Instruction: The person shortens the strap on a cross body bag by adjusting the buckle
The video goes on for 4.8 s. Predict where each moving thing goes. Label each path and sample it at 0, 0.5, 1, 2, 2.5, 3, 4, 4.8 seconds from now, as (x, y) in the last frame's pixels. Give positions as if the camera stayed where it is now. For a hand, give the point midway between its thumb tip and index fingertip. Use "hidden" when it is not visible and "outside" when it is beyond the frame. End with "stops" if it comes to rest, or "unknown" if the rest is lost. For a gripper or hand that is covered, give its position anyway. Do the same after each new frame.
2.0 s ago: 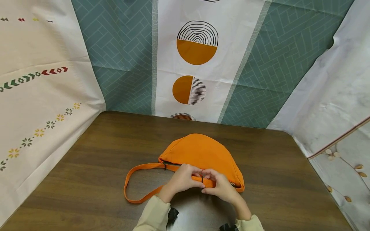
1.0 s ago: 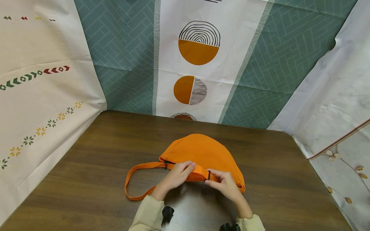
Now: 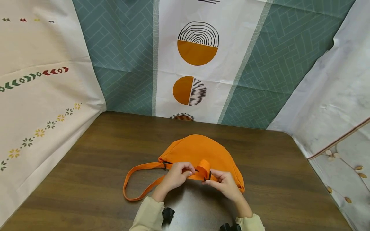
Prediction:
left hand: (192, 174) (184, 172) (172, 168) (162, 166) (172, 168) (199, 176) (207, 180) (209, 178)
right hand: (204, 178) (206, 181) (208, 180) (211, 180) (210, 176) (210, 176) (213, 180) (209, 177)

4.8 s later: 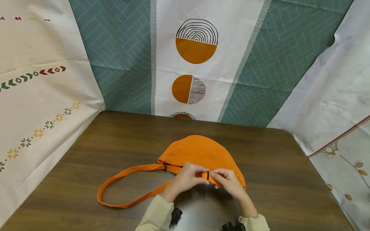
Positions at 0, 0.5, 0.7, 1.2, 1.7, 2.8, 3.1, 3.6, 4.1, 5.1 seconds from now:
left hand: (209, 178) (207, 177) (206, 177) (209, 180) (208, 180) (211, 184) stops
right hand: (209, 176) (215, 180) (215, 179) (210, 178) (213, 178) (214, 180) (218, 182) (216, 183) stops

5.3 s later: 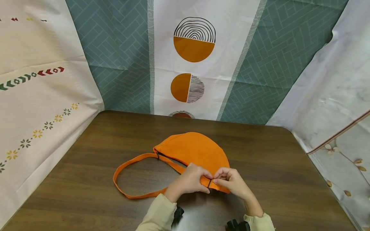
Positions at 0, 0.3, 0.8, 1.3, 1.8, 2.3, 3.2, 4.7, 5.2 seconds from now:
left hand: (211, 186) (213, 185) (212, 180) (209, 181) (211, 183) (210, 177) (214, 180) (212, 178) (211, 176)

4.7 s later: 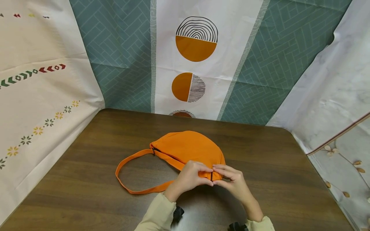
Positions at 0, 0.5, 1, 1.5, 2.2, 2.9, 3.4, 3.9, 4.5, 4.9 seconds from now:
left hand: (212, 178) (211, 175) (213, 177) (212, 174) (210, 176) (208, 177) (208, 177) (208, 174) (204, 172) (196, 173)
right hand: (212, 176) (216, 176) (214, 177) (214, 175) (210, 178) (207, 180) (207, 180) (206, 175) stops

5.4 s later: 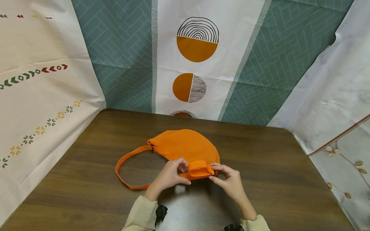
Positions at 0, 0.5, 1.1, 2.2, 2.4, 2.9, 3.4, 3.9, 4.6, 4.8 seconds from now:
left hand: (187, 176) (184, 178) (179, 176) (171, 173) (177, 172) (190, 175) (200, 176) (203, 178) (194, 175) (191, 174)

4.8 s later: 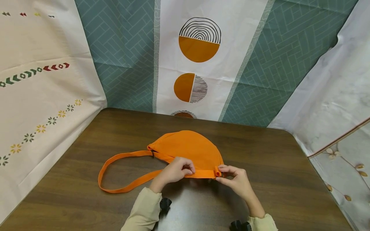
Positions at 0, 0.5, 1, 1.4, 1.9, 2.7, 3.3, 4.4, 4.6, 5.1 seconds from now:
orange cross body bag: (188, 150) (188, 151) (188, 151) (189, 152) (190, 153) (192, 152) (192, 152) (196, 147) stops
left hand: (191, 174) (183, 173) (185, 174) (183, 170) (176, 163) (163, 163) (163, 164) (161, 167) (161, 166) (157, 164)
right hand: (216, 175) (218, 176) (218, 176) (219, 177) (219, 178) (218, 182) (216, 184) (237, 177) (233, 180) (239, 177)

